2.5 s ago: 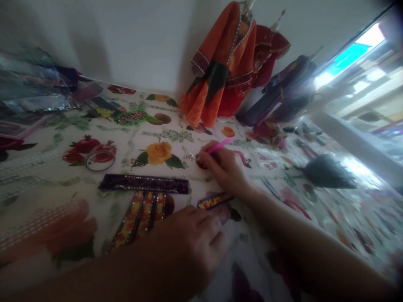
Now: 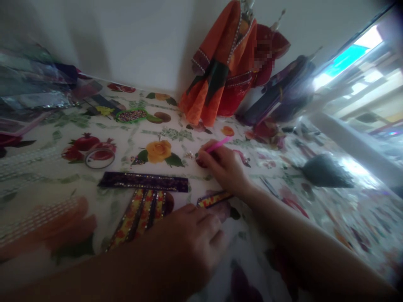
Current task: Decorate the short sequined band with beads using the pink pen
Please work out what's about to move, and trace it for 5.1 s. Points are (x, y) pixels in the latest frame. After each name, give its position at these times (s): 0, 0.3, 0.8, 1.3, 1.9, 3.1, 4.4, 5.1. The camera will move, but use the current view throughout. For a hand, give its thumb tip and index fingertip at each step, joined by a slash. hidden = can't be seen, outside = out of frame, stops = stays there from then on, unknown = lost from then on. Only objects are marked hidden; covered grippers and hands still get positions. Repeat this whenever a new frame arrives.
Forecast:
pink pen: (215, 147) (213, 147) (217, 147) (239, 189) (239, 187) (215, 147) (233, 160) (236, 192)
left hand: (216, 245)/(217, 244) (215, 243)/(210, 244) (216, 241)/(219, 239) (222, 262)/(224, 245) (206, 240)/(215, 216) (207, 233)/(212, 218) (206, 232)/(212, 217) (205, 239)/(214, 217)
right hand: (201, 153)/(201, 157) (200, 154)/(200, 158) (202, 153)/(201, 158) (219, 197)/(216, 198) (218, 192)/(216, 196) (200, 152)/(200, 158) (213, 167)/(212, 170) (216, 197)/(214, 198)

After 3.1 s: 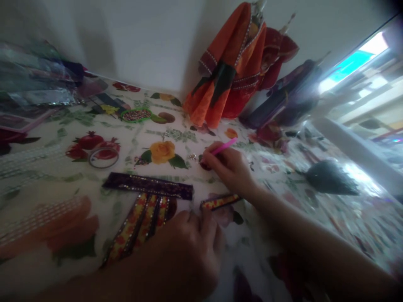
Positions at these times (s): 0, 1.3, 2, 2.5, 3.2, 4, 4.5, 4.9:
pink pen: (220, 149) (239, 164) (241, 197) (239, 198) (251, 199) (234, 200) (242, 198) (263, 202)
short sequined band: (221, 201) (219, 203) (214, 206) (213, 205) (215, 204) (215, 206) (227, 207) (239, 219)
left hand: (211, 238)/(215, 222) (210, 237)/(215, 221) (208, 244)/(217, 221) (208, 242)/(216, 219) (207, 243)/(216, 220) (203, 234)/(214, 222) (221, 243)/(232, 225) (229, 216)/(219, 209)
right hand: (204, 155)/(205, 161) (218, 170)/(216, 173) (220, 200)/(219, 202) (219, 201)/(217, 200) (226, 199)/(221, 193) (219, 204)/(212, 187) (224, 202)/(220, 191) (237, 212)/(231, 194)

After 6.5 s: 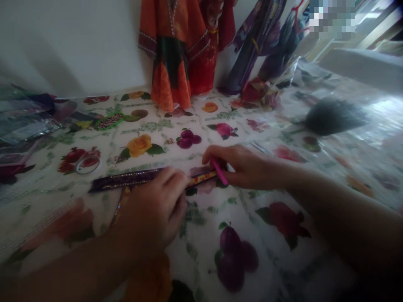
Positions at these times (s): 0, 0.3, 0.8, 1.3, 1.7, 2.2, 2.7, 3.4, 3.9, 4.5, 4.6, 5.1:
pink pen: (219, 170) (231, 161) (210, 189) (215, 189) (216, 185) (215, 186) (187, 127) (184, 127) (184, 128) (183, 128) (183, 128) (184, 125)
short sequined band: (203, 177) (201, 176) (185, 182) (188, 183) (185, 182) (185, 182) (197, 177) stops
left hand: (183, 191)/(193, 186) (180, 207)/(196, 194) (177, 214)/(199, 191) (176, 212)/(198, 192) (182, 214)/(196, 195) (182, 214)/(198, 196) (194, 211)/(197, 193) (192, 208)/(195, 191) stops
right hand: (216, 174)/(207, 167) (220, 165)/(210, 158) (207, 190)/(186, 189) (205, 187)/(190, 187) (203, 182)/(187, 181) (203, 186)/(188, 184) (173, 133)/(176, 137) (172, 135)/(179, 143) stops

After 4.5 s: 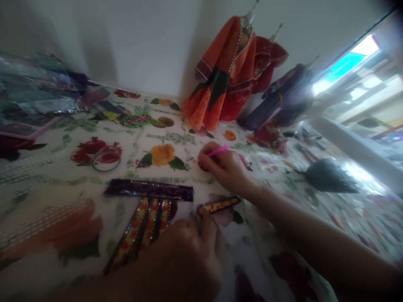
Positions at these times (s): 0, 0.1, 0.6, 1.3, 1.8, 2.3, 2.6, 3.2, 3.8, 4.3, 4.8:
pink pen: (215, 152) (215, 152) (218, 150) (215, 150) (214, 150) (219, 149) (218, 150) (216, 150) (220, 150) (236, 165) (241, 193)
right hand: (200, 156)/(203, 163) (200, 156)/(203, 163) (202, 154)/(204, 162) (201, 154)/(203, 162) (200, 155)/(201, 160) (204, 153)/(205, 160) (204, 154)/(205, 160) (202, 155)/(204, 163) (206, 154)/(207, 159) (215, 173)/(217, 180) (221, 200)/(221, 204)

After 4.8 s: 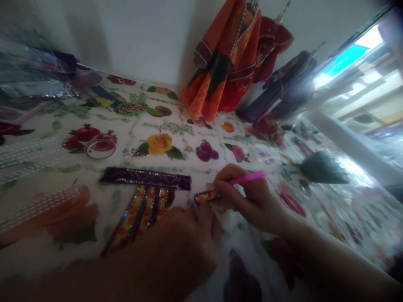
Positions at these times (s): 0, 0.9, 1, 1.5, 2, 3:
pink pen: (238, 180) (218, 139) (217, 139) (214, 139) (215, 138) (236, 185)
right hand: (218, 188)/(218, 191) (204, 142)/(204, 150) (202, 142)/(202, 150) (200, 143)/(201, 153) (202, 142)/(202, 151) (216, 189)/(214, 193)

